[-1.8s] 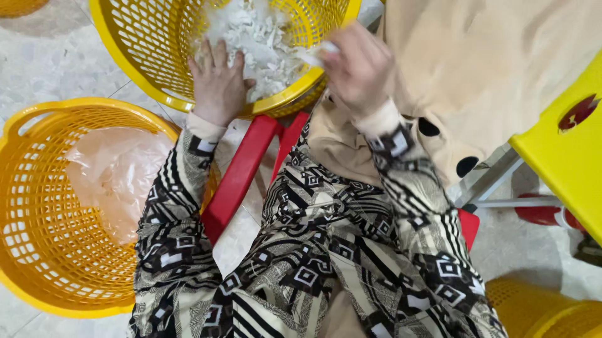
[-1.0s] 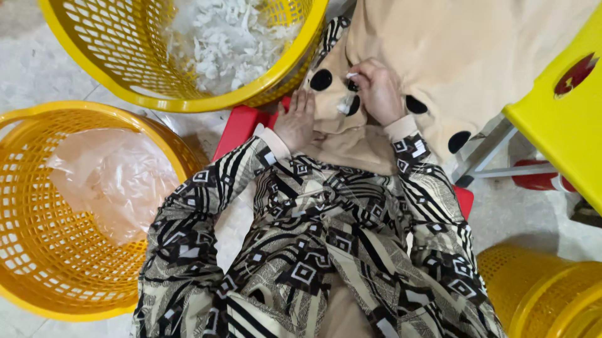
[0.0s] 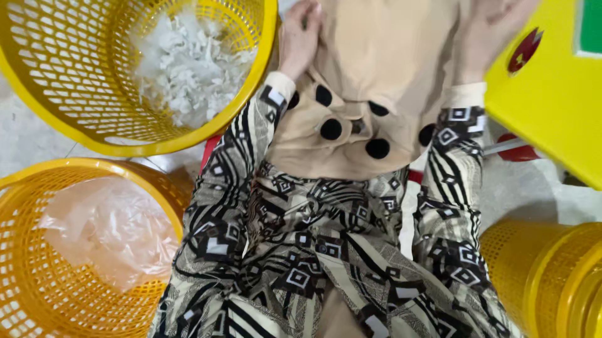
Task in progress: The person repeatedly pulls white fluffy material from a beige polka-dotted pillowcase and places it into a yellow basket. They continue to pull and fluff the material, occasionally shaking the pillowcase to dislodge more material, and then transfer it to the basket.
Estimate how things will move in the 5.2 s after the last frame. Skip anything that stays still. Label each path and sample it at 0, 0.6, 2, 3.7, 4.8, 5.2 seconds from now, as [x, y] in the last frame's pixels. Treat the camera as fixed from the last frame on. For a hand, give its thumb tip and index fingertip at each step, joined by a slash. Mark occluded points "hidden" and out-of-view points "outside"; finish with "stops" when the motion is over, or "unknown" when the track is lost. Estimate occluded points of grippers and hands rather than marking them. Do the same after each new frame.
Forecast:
beige polka-dotted pillowcase: [381, 75] [394, 49] [410, 65] [415, 50] [433, 54] [413, 72]
left hand: [317, 15]/[311, 10] outside outside outside outside [351, 26]/[336, 12]
right hand: outside outside [531, 57]/[556, 36] outside [494, 84]/[530, 66] [473, 80]/[491, 69]

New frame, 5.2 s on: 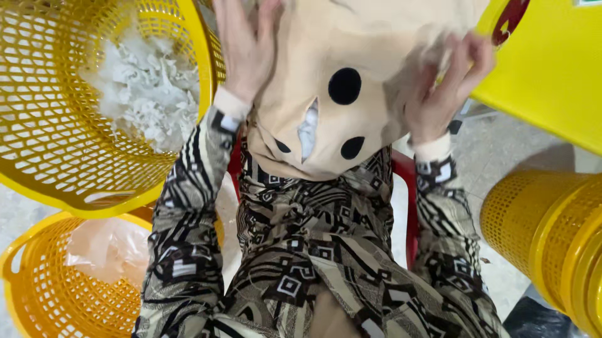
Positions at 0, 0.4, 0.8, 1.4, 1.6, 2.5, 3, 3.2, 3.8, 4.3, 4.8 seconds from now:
beige polka-dotted pillowcase: [343, 70] [344, 75] [340, 69] [340, 67] [340, 64] [346, 63] [343, 48] [347, 54] [363, 24] [335, 30] [346, 47]
small tuft of white stuffing: hidden hidden hidden hidden hidden hidden hidden [310, 98] [181, 54] hidden hidden
left hand: [269, 30]/[248, 18] [280, 122]/[278, 108] [277, 130]/[284, 103] [276, 118]/[285, 108] [288, 121]/[296, 110] [155, 74]/[115, 50] [314, 139]/[299, 89] [318, 146]/[293, 79] [320, 137]/[301, 90] [321, 137]/[296, 87] [313, 113]/[301, 91]
right hand: [416, 64]/[431, 50] [347, 145]/[344, 135] [358, 138]/[358, 125] [337, 124]/[346, 105] [326, 127]/[333, 107] [341, 105]/[338, 93] [309, 116]/[299, 93] [314, 102]/[308, 95] [190, 68]/[177, 44] [287, 97]/[278, 87] [330, 131]/[332, 113]

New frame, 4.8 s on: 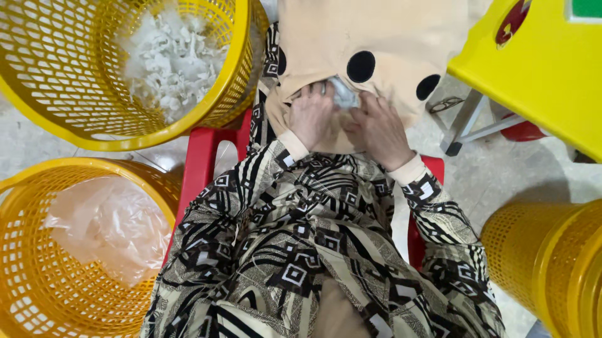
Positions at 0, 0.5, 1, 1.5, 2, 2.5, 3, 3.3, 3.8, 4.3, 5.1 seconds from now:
large wad of white stuffing: [344, 95] [344, 95] [344, 95] [344, 95] [339, 103] [332, 101] [351, 93] [351, 93] [351, 93] [352, 94] [331, 96]
small tuft of white stuffing: hidden [318, 102] [102, 6] hidden hidden hidden hidden hidden hidden hidden hidden
left hand: [331, 112]/[323, 89] [315, 103]/[318, 97] [111, 18]/[103, 7] [276, 66]/[269, 41] [314, 108]/[327, 48] [319, 104]/[313, 63] [318, 136]/[296, 83] [275, 127]/[283, 90] [337, 152]/[343, 146] [332, 136]/[354, 122] [313, 95]/[308, 86]
right hand: [348, 128]/[352, 112] [344, 131]/[357, 127] [348, 118]/[348, 94] [351, 91]/[352, 84] [365, 114]/[363, 104] [334, 121]/[329, 98] [356, 95]/[355, 91] [389, 75]/[388, 74] [380, 72]/[379, 76] [362, 78]/[363, 81] [347, 133]/[354, 123]

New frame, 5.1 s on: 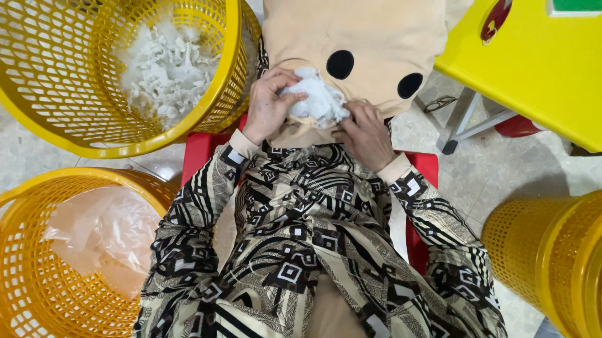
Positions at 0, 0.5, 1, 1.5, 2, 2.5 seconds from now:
beige polka-dotted pillowcase: [353, 47] [354, 48] [356, 46] [352, 39] [370, 30] [370, 30]
large wad of white stuffing: [315, 97] [319, 103] [330, 92] [343, 94] [333, 77] [326, 72]
left hand: [305, 96]/[299, 88] [308, 110]/[312, 100] [296, 113]/[284, 63] [279, 123]/[274, 77] [332, 114]/[339, 53] [300, 78]/[308, 42]
right hand: [341, 133]/[347, 122] [318, 134]/[335, 91] [348, 105]/[351, 83] [366, 98]/[374, 71] [335, 88]/[352, 45] [319, 111]/[372, 41]

